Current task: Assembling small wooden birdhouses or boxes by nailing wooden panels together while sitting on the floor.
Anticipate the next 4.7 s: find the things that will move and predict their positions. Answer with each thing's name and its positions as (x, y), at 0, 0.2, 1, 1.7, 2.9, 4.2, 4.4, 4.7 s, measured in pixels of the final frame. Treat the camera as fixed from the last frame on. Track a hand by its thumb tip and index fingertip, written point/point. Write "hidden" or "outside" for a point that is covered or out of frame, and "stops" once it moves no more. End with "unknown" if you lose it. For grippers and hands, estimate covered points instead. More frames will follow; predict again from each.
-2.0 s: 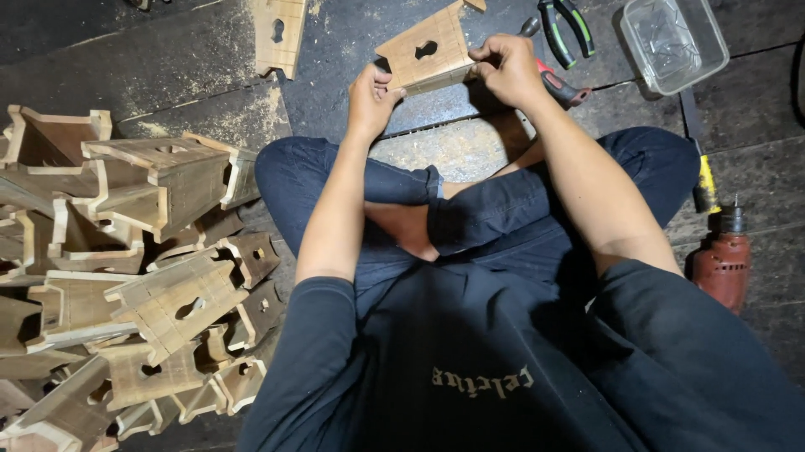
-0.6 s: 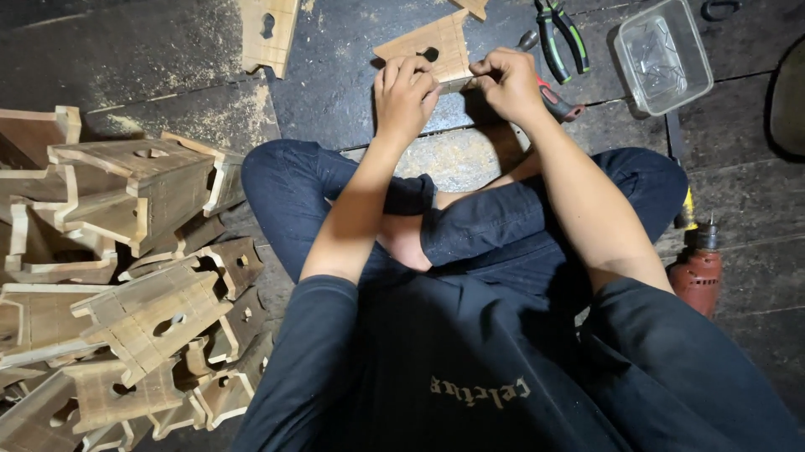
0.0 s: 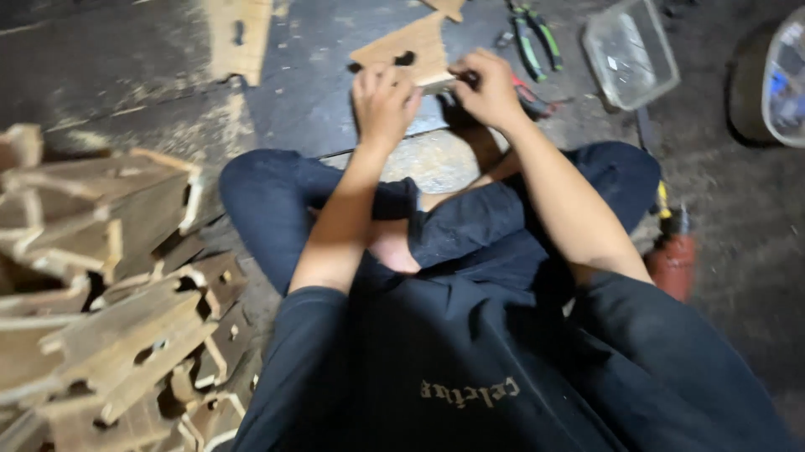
right hand: (459, 84)/(458, 68) (531, 36)/(539, 11) (619, 67)/(618, 65) (509, 34)/(507, 25) (618, 63)/(627, 68) (459, 76)/(440, 51) (454, 79)/(436, 59) (452, 79)/(434, 65)

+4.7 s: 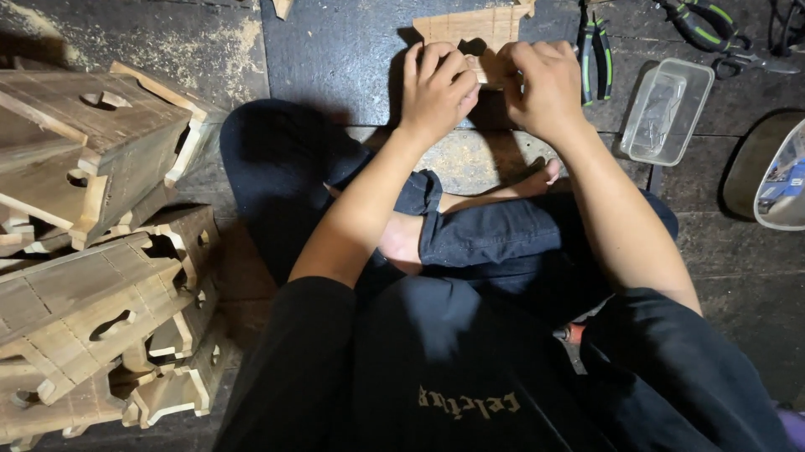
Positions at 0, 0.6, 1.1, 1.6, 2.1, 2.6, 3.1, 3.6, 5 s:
wooden birdhouse assembly with keyhole opening: (472, 45) (471, 42) (481, 38) (474, 39) (475, 39) (471, 43) (468, 37) (471, 42) (473, 25)
claw hammer with red and black handle: (591, 101) (591, 101) (591, 101) (591, 101) (572, 92) (559, 87) (592, 88) (558, 103) (556, 104)
left hand: (471, 80)/(467, 80) (468, 82)/(465, 81) (485, 80)/(472, 79) (484, 77)/(467, 81) (482, 77)/(466, 80) (481, 78)/(464, 81) (476, 73)/(466, 68) (473, 77)/(464, 73) (463, 81)/(471, 52)
right hand: (517, 80)/(507, 59) (498, 70)/(492, 73) (522, 89)/(529, 53) (511, 86)/(514, 74) (523, 96)/(536, 71) (547, 123)/(556, 93) (569, 122)/(598, 63) (541, 135)/(557, 100) (530, 141)/(539, 119)

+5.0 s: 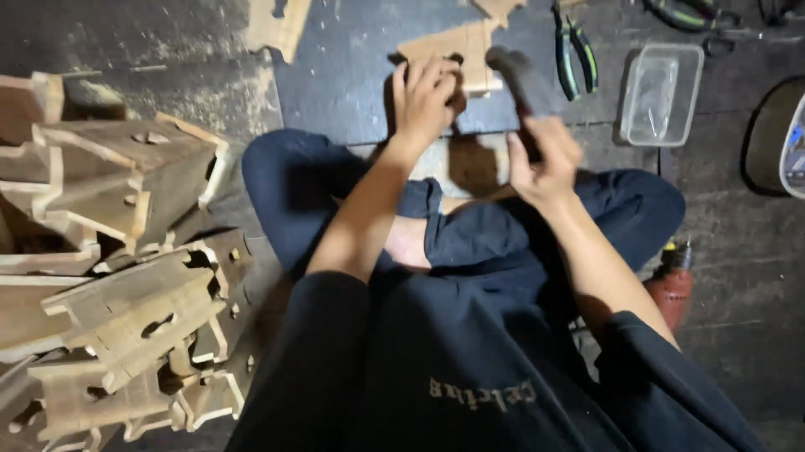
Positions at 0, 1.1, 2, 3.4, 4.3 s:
wooden birdhouse assembly with keyhole opening: (454, 59) (459, 61) (442, 66) (481, 74) (476, 62)
claw hammer with red and black handle: (522, 103) (507, 115) (484, 180) stops
left hand: (455, 107)/(456, 81) (460, 103)/(459, 81) (409, 78)/(397, 72) (439, 103)/(431, 100) (443, 100)/(436, 99)
right hand: (512, 142)/(514, 121) (501, 150)/(502, 132) (622, 112)/(628, 101) (671, 69)/(673, 62) (489, 78)/(483, 75)

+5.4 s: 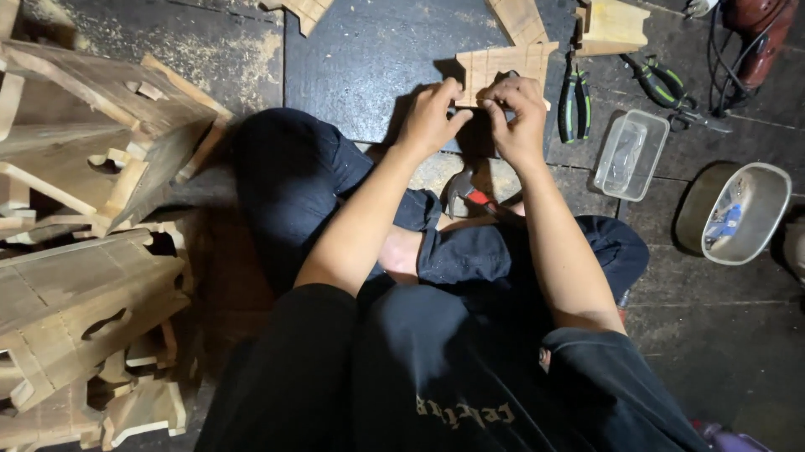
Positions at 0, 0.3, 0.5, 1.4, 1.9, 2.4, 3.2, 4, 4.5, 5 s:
claw hammer with red and black handle: (478, 197) (478, 197) (478, 197) (478, 197) (478, 197) (478, 197) (543, 128) (524, 129) stops
left hand: (463, 116)/(457, 99) (466, 116)/(457, 101) (466, 117)/(458, 103) (462, 117)/(459, 104) (457, 117)/(461, 107) (464, 116)/(459, 104) (457, 118)/(454, 107) (460, 107)/(466, 104) (460, 95)/(462, 105) (471, 110)/(465, 105)
right hand: (489, 107)/(489, 102) (503, 104)/(504, 99) (498, 114)/(488, 104) (488, 113)/(479, 103) (477, 109)/(469, 101) (495, 137)/(495, 114) (515, 179)/(524, 143) (510, 168)/(519, 142) (509, 163)/(523, 139) (510, 155)/(522, 133)

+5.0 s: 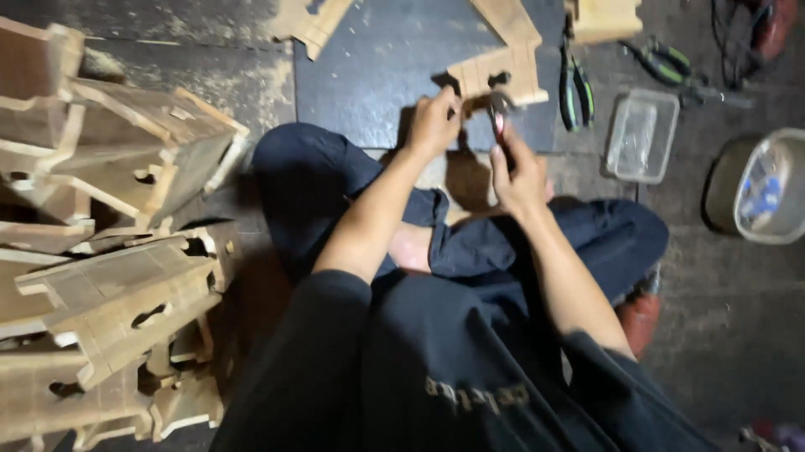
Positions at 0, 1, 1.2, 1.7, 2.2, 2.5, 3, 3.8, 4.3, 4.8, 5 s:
wooden birdhouse assembly with keyhole opening: (497, 79) (466, 69) (447, 56) (450, 68) (454, 77) (453, 79) (454, 82) stops
claw hammer with red and black handle: (501, 128) (491, 160) (488, 160) (492, 172) stops
left hand: (457, 116)/(450, 111) (436, 106)/(425, 100) (426, 91)/(409, 96) (423, 103)/(397, 73) (424, 106)/(410, 60) (429, 104)/(411, 59) (430, 106)/(412, 58) (440, 107)/(413, 56) (439, 109)/(413, 59) (448, 111)/(414, 62) (447, 113)/(419, 63)
right hand: (493, 152)/(501, 129) (508, 193)/(498, 164) (501, 191)/(494, 162) (610, 136)/(618, 128) (610, 156)/(626, 154) (619, 140)/(625, 142) (621, 136)/(628, 141) (538, 114)/(529, 93) (479, 110)/(471, 100) (464, 113)/(459, 110) (462, 116)/(458, 110)

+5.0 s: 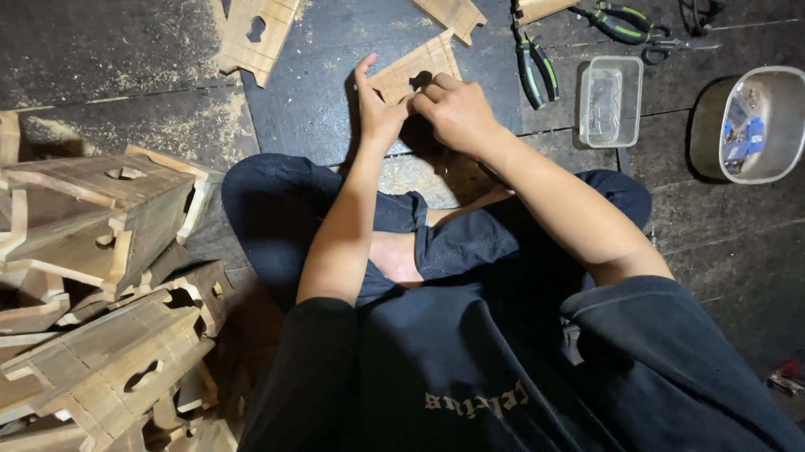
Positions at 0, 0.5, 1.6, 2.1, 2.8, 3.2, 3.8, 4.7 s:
left hand: (415, 104)/(376, 58) (415, 102)/(375, 52) (413, 106)/(378, 52) (414, 107)/(380, 54) (417, 105)/(376, 60) (419, 106)/(379, 64) (421, 106)/(387, 69) (429, 105)/(392, 70)
right hand: (425, 108)/(421, 102) (446, 103)/(437, 96) (442, 103)/(442, 101) (452, 95)/(452, 91) (446, 100)/(438, 77) (436, 95)/(427, 82) (441, 104)/(436, 89) (434, 105)/(428, 96)

